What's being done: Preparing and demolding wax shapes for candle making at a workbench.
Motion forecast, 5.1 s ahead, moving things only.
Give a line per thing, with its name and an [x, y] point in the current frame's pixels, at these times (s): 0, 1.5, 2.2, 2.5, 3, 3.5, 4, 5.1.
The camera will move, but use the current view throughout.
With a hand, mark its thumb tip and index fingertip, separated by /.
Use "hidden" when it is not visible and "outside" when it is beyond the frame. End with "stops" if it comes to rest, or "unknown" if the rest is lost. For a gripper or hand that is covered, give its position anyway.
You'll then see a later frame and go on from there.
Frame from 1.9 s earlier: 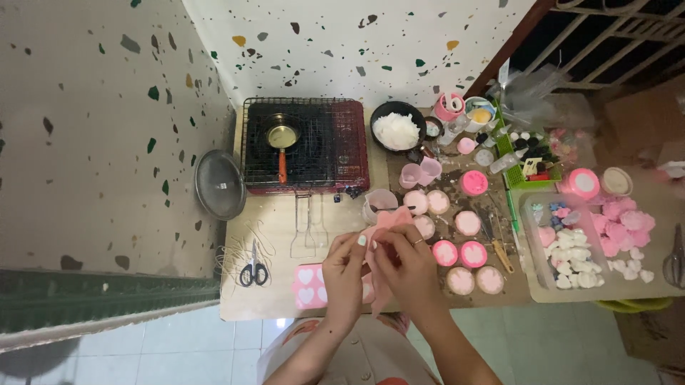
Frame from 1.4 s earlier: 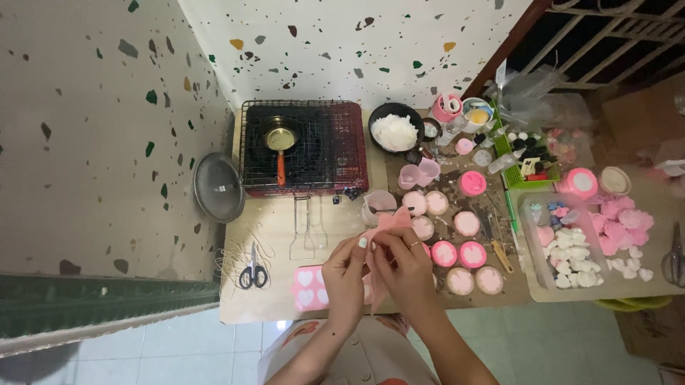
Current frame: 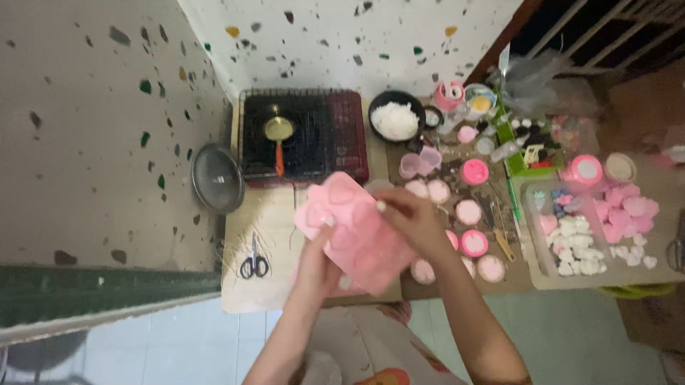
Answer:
pink silicone mold with large heart cavities: [355, 232] [333, 225] [343, 229] [341, 218] [350, 216] [351, 217] [351, 219] [343, 218]
left hand: [330, 223]/[335, 209] [312, 220]/[322, 206] [311, 215]/[331, 208] [341, 227]/[338, 210] [353, 226]/[350, 213] [360, 230]/[359, 211] [359, 231]/[355, 210] [342, 227]/[341, 206]
right hand: [383, 210]/[377, 195] [388, 267]/[386, 261] [393, 263]/[393, 258] [388, 266]/[387, 260] [406, 226]/[402, 212] [381, 214]/[390, 202] [381, 216]/[386, 203] [402, 222]/[390, 214]

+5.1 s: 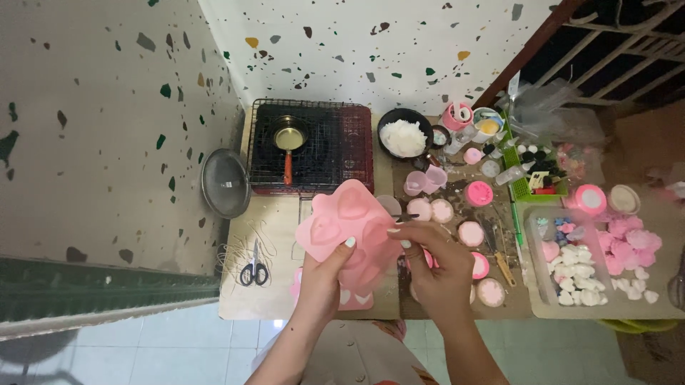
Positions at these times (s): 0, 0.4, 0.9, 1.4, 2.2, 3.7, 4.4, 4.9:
left hand: [348, 242]/[347, 221] [349, 243]/[345, 222] [352, 244]/[349, 224] [357, 245]/[357, 229] [357, 246]/[359, 229] [362, 248]/[364, 236] [363, 247]/[365, 237] [356, 240]/[355, 223]
right hand: [407, 242]/[397, 233] [395, 239]/[394, 226] [385, 231]/[382, 220] [378, 228]/[379, 222] [383, 233]/[382, 224] [381, 241]/[382, 228] [380, 246]/[379, 236] [399, 241]/[395, 226]

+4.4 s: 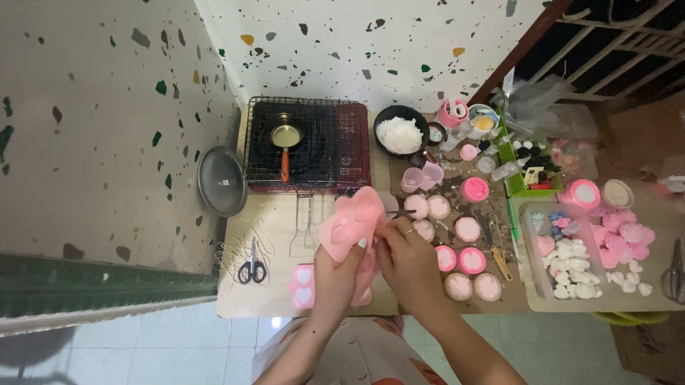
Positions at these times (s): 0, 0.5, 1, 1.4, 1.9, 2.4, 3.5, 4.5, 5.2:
left hand: [362, 243]/[364, 233] [355, 236]/[354, 220] [354, 247]/[357, 231] [353, 247]/[355, 231] [361, 251]/[363, 234] [359, 251]/[361, 235] [355, 249]/[358, 234] [339, 235]/[342, 227] [339, 231]/[346, 227]
right hand: [379, 241]/[378, 232] [398, 236]/[393, 222] [398, 233]/[395, 225] [393, 238]/[395, 226] [387, 241]/[387, 228] [390, 237]/[388, 229] [381, 237]/[386, 228] [397, 263]/[398, 257] [398, 271]/[399, 264]

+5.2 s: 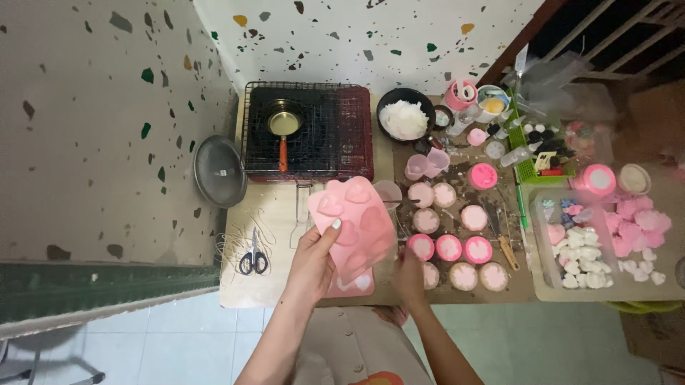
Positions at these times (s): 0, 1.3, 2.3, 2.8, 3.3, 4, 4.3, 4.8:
pink silicone mold with large heart cavities: [353, 226] [367, 218] [366, 219] [368, 219] [368, 218] [371, 218] stops
left hand: [335, 224]/[343, 220] [352, 223]/[359, 239] [348, 223]/[347, 247] [352, 225]/[354, 247] [353, 226]/[363, 236] [357, 226]/[366, 239] [360, 228]/[370, 236] [361, 230]/[371, 242]
right hand: [400, 260]/[400, 254] [367, 238]/[379, 230] [376, 243]/[369, 231] [374, 239]/[372, 230] [366, 243]/[367, 236] [370, 245]/[372, 235] [370, 246]/[372, 239] [370, 247]/[377, 243]

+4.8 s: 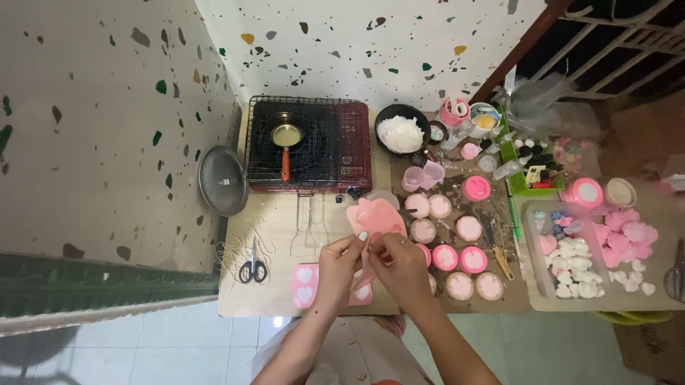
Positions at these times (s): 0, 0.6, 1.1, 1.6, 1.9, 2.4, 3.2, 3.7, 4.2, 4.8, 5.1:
pink silicone mold with large heart cavities: [375, 228] [377, 228] [371, 227] [374, 240] [371, 235] [322, 218] [349, 233] [353, 232] stops
left hand: [362, 236]/[372, 248] [363, 239]/[367, 255] [354, 230]/[350, 253] [341, 226]/[346, 222] [358, 256]/[360, 229] [341, 239]/[337, 231] [346, 254]/[345, 241] [356, 252]/[348, 232] [358, 250]/[351, 227] [359, 253]/[352, 230] [347, 253]/[352, 238]
right hand: [370, 253]/[377, 248] [374, 246]/[383, 243] [388, 248]/[392, 235] [399, 241]/[396, 231] [395, 228]/[390, 220] [408, 260]/[412, 245] [399, 291]/[401, 290] [398, 293]/[400, 294] [399, 299]/[402, 297] [391, 303]/[395, 294] [393, 298]/[397, 296]

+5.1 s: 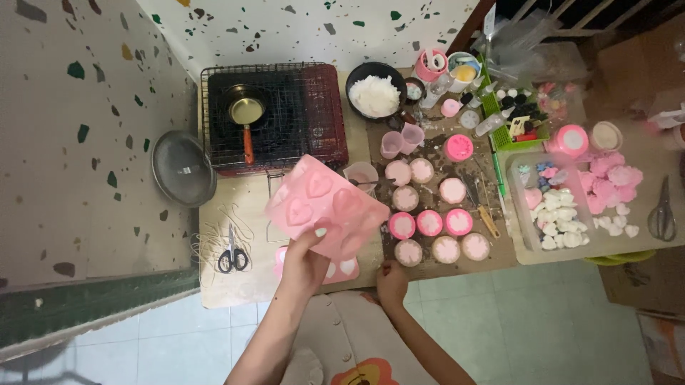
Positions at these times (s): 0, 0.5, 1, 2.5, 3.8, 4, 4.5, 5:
pink silicone mold with large heart cavities: [327, 209] [329, 203] [321, 207] [310, 210] stops
left hand: [319, 234]/[325, 216] [327, 223]/[322, 200] [327, 216]/[314, 194] [333, 225]/[331, 203] [340, 227]/[335, 210] stops
right hand: [380, 267]/[385, 264] [382, 264]/[385, 263] [406, 217]/[405, 207] [349, 212]/[369, 195] [355, 209]/[374, 200] [353, 210]/[374, 204] [355, 216]/[374, 210] [357, 216]/[378, 202]

